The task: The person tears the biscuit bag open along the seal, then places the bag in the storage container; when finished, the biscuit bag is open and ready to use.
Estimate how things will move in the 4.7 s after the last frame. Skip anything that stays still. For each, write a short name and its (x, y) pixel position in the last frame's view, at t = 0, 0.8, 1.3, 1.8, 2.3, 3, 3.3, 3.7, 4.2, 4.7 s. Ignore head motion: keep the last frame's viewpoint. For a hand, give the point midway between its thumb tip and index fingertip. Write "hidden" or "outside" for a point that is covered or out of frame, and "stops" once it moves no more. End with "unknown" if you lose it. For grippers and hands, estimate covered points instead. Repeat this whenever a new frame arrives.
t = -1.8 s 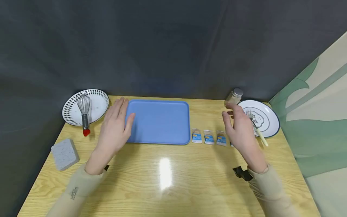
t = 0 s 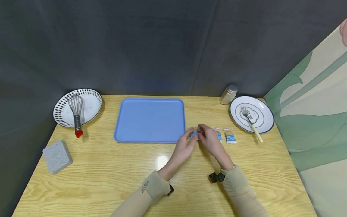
small blue biscuit packet: (194, 133) (192, 135) (186, 139) (182, 141) (179, 141) (177, 140) (176, 139) stops
left hand: (200, 132) (190, 130) (190, 131) (187, 134) (185, 133) (183, 131) (183, 130) (183, 131) (180, 131) (180, 132)
right hand: (203, 130) (198, 130) (191, 135) (189, 137) (185, 133) stops

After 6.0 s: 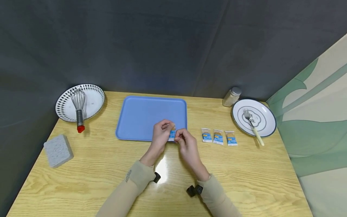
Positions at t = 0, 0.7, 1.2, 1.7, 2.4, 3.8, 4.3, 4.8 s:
small blue biscuit packet: (172, 134) (171, 134) (172, 135) (172, 135) (175, 132) (178, 133) stops
right hand: (179, 138) (178, 142) (179, 144) (179, 142) (190, 125) (189, 121) (191, 122) (185, 124)

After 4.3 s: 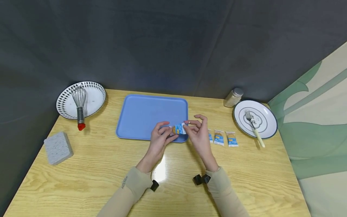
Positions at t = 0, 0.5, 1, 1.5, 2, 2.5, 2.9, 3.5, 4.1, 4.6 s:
small blue biscuit packet: (210, 136) (210, 136) (210, 136) (210, 136) (210, 136) (210, 136) (210, 136) (210, 136) (206, 134) (203, 129)
left hand: (174, 125) (176, 126) (178, 129) (175, 130) (175, 130) (176, 130) (176, 129) (202, 136) (206, 132) (202, 129)
right hand: (192, 122) (186, 124) (182, 128) (181, 129) (184, 130) (188, 129) (209, 124) (216, 128) (212, 129) (209, 126)

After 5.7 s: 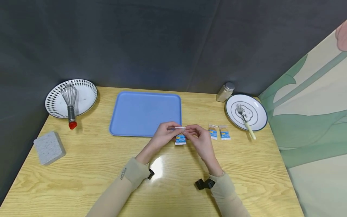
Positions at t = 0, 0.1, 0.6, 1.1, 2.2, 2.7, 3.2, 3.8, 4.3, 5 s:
small blue biscuit packet: (181, 137) (180, 137) (177, 137) (177, 136) (176, 134) (175, 134) (175, 134) (175, 133) (171, 130) (170, 129)
left hand: (186, 129) (187, 129) (185, 129) (185, 129) (182, 126) (181, 126) (182, 126) (180, 126) (176, 123) (173, 121)
right hand: (188, 131) (187, 131) (186, 129) (184, 129) (182, 128) (181, 131) (182, 132) (180, 136) (177, 137) (190, 122)

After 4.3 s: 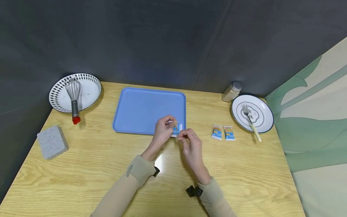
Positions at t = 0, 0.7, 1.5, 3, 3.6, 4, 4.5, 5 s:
small blue biscuit packet: (175, 130) (174, 129) (177, 127) (175, 112) stops
left hand: (181, 122) (177, 120) (176, 120) (173, 109) (172, 109) (174, 109) (202, 119) (215, 127)
right hand: (182, 137) (195, 122) (184, 124) (182, 109) (182, 108) (192, 106) (221, 114) (228, 126)

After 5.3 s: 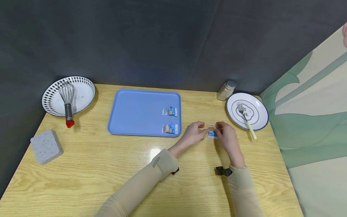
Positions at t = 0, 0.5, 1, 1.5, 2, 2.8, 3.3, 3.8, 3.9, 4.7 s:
small blue biscuit packet: (213, 132) (209, 133) (205, 132) (193, 134) (186, 138) (184, 137) (182, 135) (182, 137) (182, 136) (181, 133)
left hand: (211, 126) (211, 126) (206, 125) (199, 124) (193, 128) (190, 127) (190, 127) (191, 128) (191, 128) (191, 124)
right hand: (220, 127) (218, 127) (214, 125) (202, 129) (195, 130) (191, 128) stops

